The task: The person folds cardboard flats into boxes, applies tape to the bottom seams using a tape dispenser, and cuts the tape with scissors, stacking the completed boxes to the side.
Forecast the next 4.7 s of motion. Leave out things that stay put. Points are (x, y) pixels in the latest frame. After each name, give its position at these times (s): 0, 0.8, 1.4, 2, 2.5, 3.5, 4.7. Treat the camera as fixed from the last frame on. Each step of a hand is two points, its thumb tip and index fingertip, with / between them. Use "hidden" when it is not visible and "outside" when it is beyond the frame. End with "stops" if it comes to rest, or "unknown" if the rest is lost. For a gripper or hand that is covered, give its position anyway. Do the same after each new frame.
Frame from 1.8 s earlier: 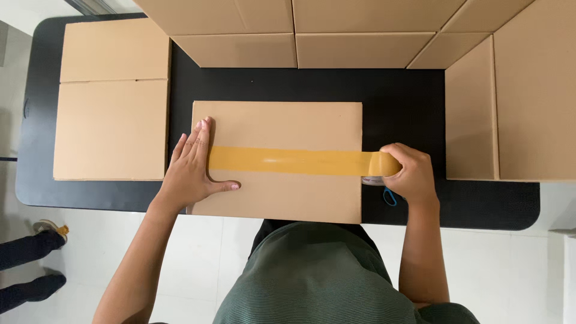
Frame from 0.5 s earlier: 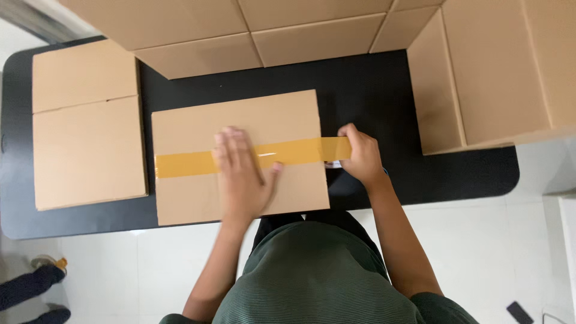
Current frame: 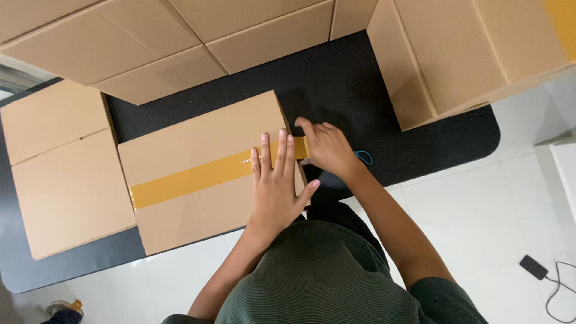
roll of yellow-brown packing tape: (308, 148) (351, 131) (356, 133) (360, 134) (361, 134) (371, 154) hidden
blue-handled scissors: (360, 157) (360, 157) (350, 159) (349, 187) (342, 167) hidden (358, 152)
left hand: (322, 183)/(291, 137) (343, 126)/(340, 127) (351, 128)/(355, 130) (355, 129)/(360, 128) (356, 128)/(361, 126) (372, 164)/(373, 162) (283, 267)/(298, 237)
right hand: (312, 144)/(297, 120) (359, 129)/(368, 115) (351, 169)/(361, 164) (349, 194)/(342, 198) (342, 181)/(338, 182) (353, 173)/(356, 173) (312, 145)/(313, 155)

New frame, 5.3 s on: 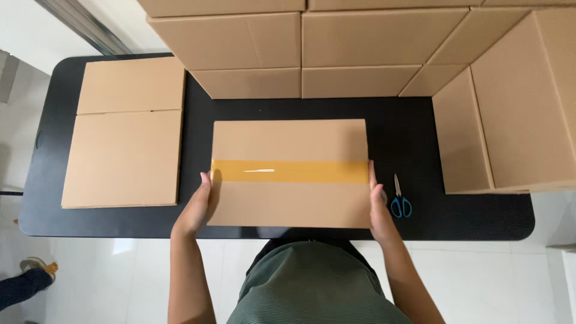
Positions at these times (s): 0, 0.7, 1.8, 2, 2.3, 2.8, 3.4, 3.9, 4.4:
cardboard box: (290, 173) (290, 125) (285, 152) (290, 153) (291, 154) (292, 154) (291, 159) stops
left hand: (211, 164)/(224, 164) (167, 164)/(188, 127) (264, 189)/(259, 172) (267, 165)/(257, 138) (290, 180)/(280, 155) (296, 182)/(289, 155) (297, 181)/(287, 155) (297, 179)/(289, 153) (290, 173)/(292, 155)
right hand: (380, 184)/(370, 164) (365, 143)/(367, 134) (334, 145)/(316, 151) (361, 139)/(345, 135) (335, 161)/(336, 139) (314, 112)/(322, 83) (303, 180)/(308, 157) (321, 196)/(321, 174) (381, 217)/(377, 206)

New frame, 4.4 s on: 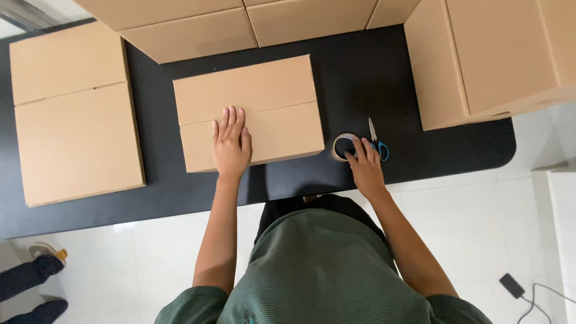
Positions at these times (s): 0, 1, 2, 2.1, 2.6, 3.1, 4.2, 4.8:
cardboard box: (248, 114) (244, 140) stops
roll of yellow-brown packing tape: (346, 148) (243, 138) (234, 143) (231, 144) (219, 141) (209, 139) (207, 146) (209, 146)
left hand: (245, 130)/(243, 110) (213, 154)/(211, 133) (211, 139)/(211, 133) (211, 138)/(212, 134) (193, 136)/(189, 127) (180, 135)/(163, 122) (193, 149)/(175, 141) (160, 158)/(167, 139)
right hand: (353, 164)/(348, 152) (246, 133)/(242, 134) (236, 141)/(229, 134) (225, 142)/(227, 145) (208, 135)/(213, 140) (200, 155)/(205, 131) (216, 151)/(198, 130) (216, 151)/(199, 131)

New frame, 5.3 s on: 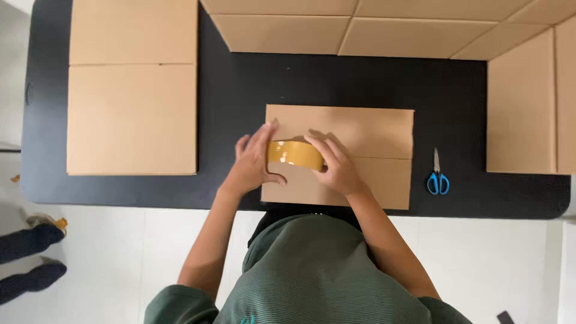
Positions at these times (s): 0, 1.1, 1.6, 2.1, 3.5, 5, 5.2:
cardboard box: (337, 157) (416, 161) (384, 160) (321, 160) (313, 160) stops
roll of yellow-brown packing tape: (306, 156) (400, 157) (363, 158) (291, 160) (403, 158) hidden (411, 162)
left hand: (288, 193)/(271, 124) (366, 188)/(369, 118) (346, 173)/(338, 123) (284, 182)/(260, 131) (282, 180)/(253, 134) (435, 179)/(416, 145) (427, 183)/(423, 145)
right hand: (311, 158)/(303, 133) (407, 165)/(421, 147) (378, 164)/(373, 144) (307, 165)/(300, 146) (406, 158)/(406, 147) (401, 158)/(400, 142) (411, 168)/(415, 146)

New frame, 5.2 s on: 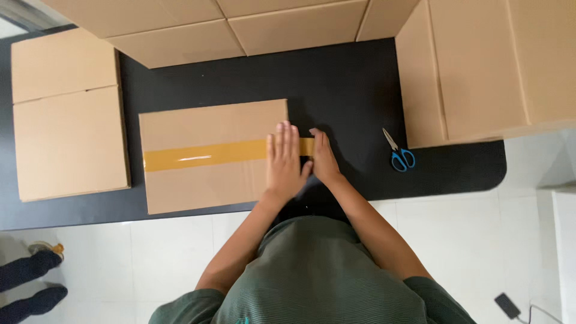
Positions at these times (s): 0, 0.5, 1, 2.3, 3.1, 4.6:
roll of yellow-brown packing tape: (311, 147) (305, 145) (322, 140) (325, 137) (336, 130) (339, 158)
blue-handled scissors: (399, 152) (399, 150) (364, 159) (310, 164) (312, 168) (360, 156)
left hand: (312, 165)/(295, 128) (310, 141)/(304, 127) (324, 131)/(323, 134) (326, 133)/(328, 131) (339, 126)/(342, 125) (279, 173)/(257, 139)
right hand: (312, 153)/(310, 131) (388, 161)/(396, 150) (364, 170)/(370, 166) (311, 166)/(306, 174) (309, 168)/(307, 178) (287, 152)/(287, 154)

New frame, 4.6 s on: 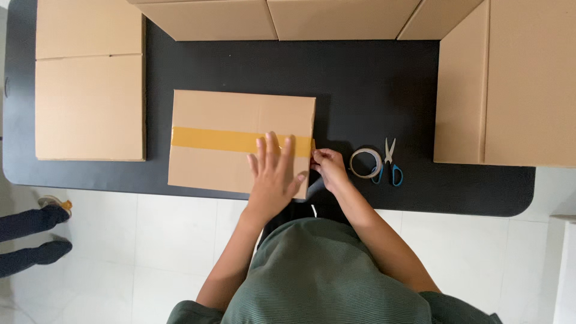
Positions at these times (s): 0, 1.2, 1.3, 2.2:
cardboard box: (242, 144) (222, 125) (221, 122) (296, 114)
left hand: (307, 176)/(290, 138) (245, 200)/(245, 199) (231, 201)/(211, 155) (178, 245)/(173, 199)
right hand: (312, 150)/(310, 151) (280, 141)/(290, 123) (273, 153)/(287, 138) (320, 267)/(364, 246)

